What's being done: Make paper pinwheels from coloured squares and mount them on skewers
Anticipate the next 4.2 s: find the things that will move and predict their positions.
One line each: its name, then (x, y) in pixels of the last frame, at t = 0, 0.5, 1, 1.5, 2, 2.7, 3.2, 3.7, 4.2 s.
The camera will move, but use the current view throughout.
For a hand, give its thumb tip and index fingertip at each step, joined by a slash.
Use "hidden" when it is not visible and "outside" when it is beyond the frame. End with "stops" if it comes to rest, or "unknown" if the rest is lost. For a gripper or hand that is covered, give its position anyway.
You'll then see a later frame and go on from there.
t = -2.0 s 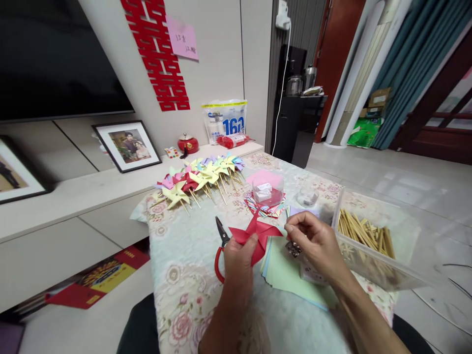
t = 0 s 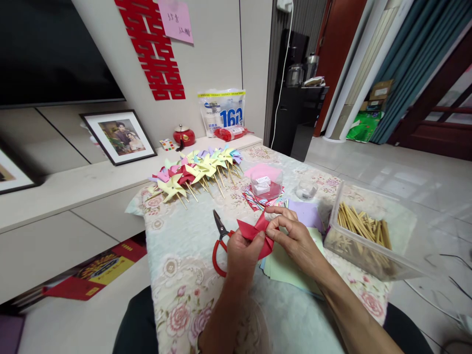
right hand: (268, 228)/(269, 237) (268, 229)/(270, 236) (267, 230)/(275, 231) (266, 230)/(269, 204) (266, 230)/(269, 205) (267, 231)/(266, 212) (268, 229)/(267, 211) (271, 225)/(268, 218) (271, 235)/(280, 240)

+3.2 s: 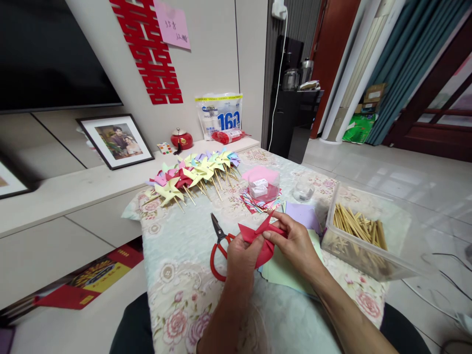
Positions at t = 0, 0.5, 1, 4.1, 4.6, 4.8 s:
red paper pinwheel: (260, 237) (257, 238) (263, 238) hidden (290, 250) (286, 250)
bamboo skewer: hidden hidden hidden (338, 174) (254, 247) (258, 253)
left hand: (266, 233)/(262, 228) (268, 234)/(264, 227) (270, 238)/(267, 230) (316, 183)/(323, 188) (261, 225)/(252, 212) (261, 228)/(252, 212)
right hand: (265, 232)/(264, 214) (268, 227)/(265, 221) (268, 238)/(277, 243) unknown

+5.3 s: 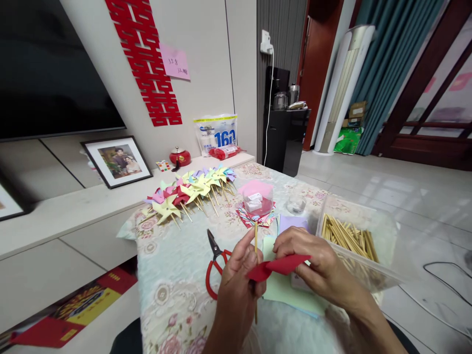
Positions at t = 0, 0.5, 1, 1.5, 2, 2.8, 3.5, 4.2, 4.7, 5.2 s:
red paper pinwheel: (277, 266) (293, 263) (299, 268) (304, 269) (306, 270) (308, 267) (303, 272) stops
bamboo skewer: (256, 270) (263, 280) (272, 252) (279, 260) (281, 264) (269, 257) (278, 259) (284, 255) stops
left hand: (257, 249)/(255, 230) (266, 261)/(261, 233) (270, 262)/(273, 241) (273, 269)/(280, 248) (271, 270)/(282, 252) (264, 268)/(271, 247) (270, 277)/(280, 252) (272, 278)/(284, 254) (270, 280)/(285, 254) (269, 282)/(285, 254)
right hand: (286, 256)/(280, 266) (303, 254)/(285, 253) (301, 256)/(287, 256) (305, 253)/(291, 257) (305, 256)/(292, 261) (314, 255)/(297, 259) (302, 258)/(290, 261) (304, 260)/(292, 263) (305, 261)/(293, 266) (308, 262)/(294, 268)

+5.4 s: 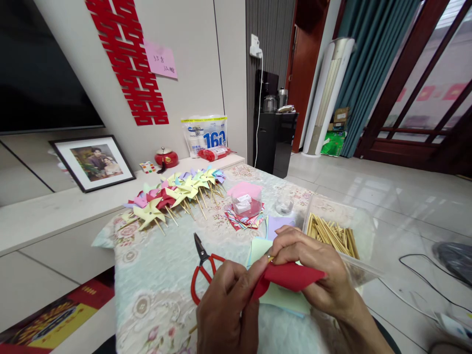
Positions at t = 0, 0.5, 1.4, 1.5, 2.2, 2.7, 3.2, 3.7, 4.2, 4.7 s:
red paper pinwheel: (288, 276) (287, 276) (284, 278) (283, 277) (283, 280) (287, 287) (284, 289) (248, 253) (209, 232) (217, 225)
bamboo skewer: (268, 260) (268, 259) (269, 263) (269, 263) (234, 291) (236, 285) (204, 297) (217, 281) (225, 269) (234, 259)
silver thumbtack: hidden hidden hidden hidden hidden hidden hidden hidden (209, 231) (217, 225)
left hand: (251, 290)/(266, 258) (251, 288)/(264, 257) (253, 292)/(263, 262) (253, 292)/(264, 263) (260, 292)/(274, 266) (257, 289)/(276, 273) (262, 292)/(280, 281) (243, 268)/(246, 251) (222, 249)/(217, 247) (199, 248)/(203, 230)
right hand: (291, 263)/(277, 271) (289, 262)/(275, 271) (289, 265)/(279, 269) (289, 265)/(278, 267) (290, 265)/(284, 272) (290, 275)/(288, 279) (287, 279)/(288, 283) (284, 249)/(277, 222) (236, 289)/(240, 295) (241, 277)/(248, 286)

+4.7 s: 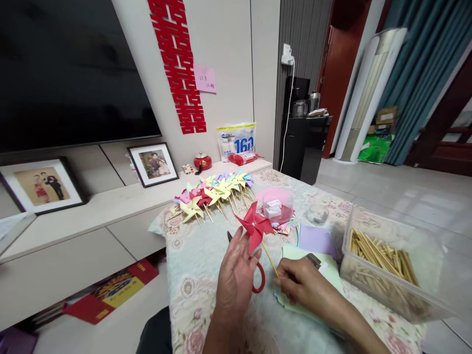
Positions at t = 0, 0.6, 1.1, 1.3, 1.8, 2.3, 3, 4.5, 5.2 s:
red paper pinwheel: (254, 225) (255, 238) (255, 237) (255, 237) (249, 239) (248, 239) (259, 247) (270, 210) (247, 180)
bamboo skewer: (269, 260) (278, 267) (278, 268) (277, 268) (272, 272) (272, 271) (291, 253) (291, 240) (256, 200)
silver thumbtack: (254, 225) (255, 237) (255, 237) (254, 237) (249, 239) (248, 238) (259, 246) (270, 208) hidden
left hand: (241, 243)/(242, 228) (250, 247)/(240, 233) (252, 246)/(245, 242) (251, 246)/(243, 243) (259, 247)/(224, 229) (259, 246)/(224, 230) (241, 246)/(248, 233) (249, 248)/(253, 238) (265, 261)/(273, 252)
right hand: (277, 279)/(284, 289) (296, 288)/(304, 297) (295, 288)/(304, 297) (294, 289)/(304, 299) (288, 291)/(292, 299) (286, 289)/(290, 297) (315, 260)/(315, 275) (298, 257)/(303, 266) (260, 210)/(260, 215)

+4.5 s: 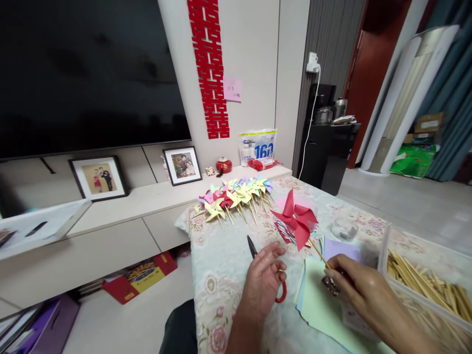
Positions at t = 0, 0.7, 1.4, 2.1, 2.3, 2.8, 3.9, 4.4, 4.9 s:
red paper pinwheel: (296, 218) (271, 186) (271, 161) (275, 172) (274, 175) (274, 164) (261, 191) stops
bamboo skewer: (318, 252) (278, 207) (274, 182) (280, 193) (280, 193) (278, 185) (266, 203) (264, 204) (265, 207)
left hand: (275, 254)/(277, 245) (292, 269)/(299, 261) (293, 266)/(302, 260) (294, 264)/(303, 258) (295, 264)/(303, 259) (295, 265)/(304, 260) (284, 256)/(293, 256) (284, 257)/(293, 256) (289, 256)/(293, 253)
right hand: (327, 270)/(332, 281) (283, 218)/(282, 222) (272, 190)/(276, 193) (279, 201)/(283, 202) (280, 203)/(284, 205) (275, 194)/(281, 197) (263, 218)/(267, 219) (262, 212)/(266, 212) (308, 201)/(306, 205)

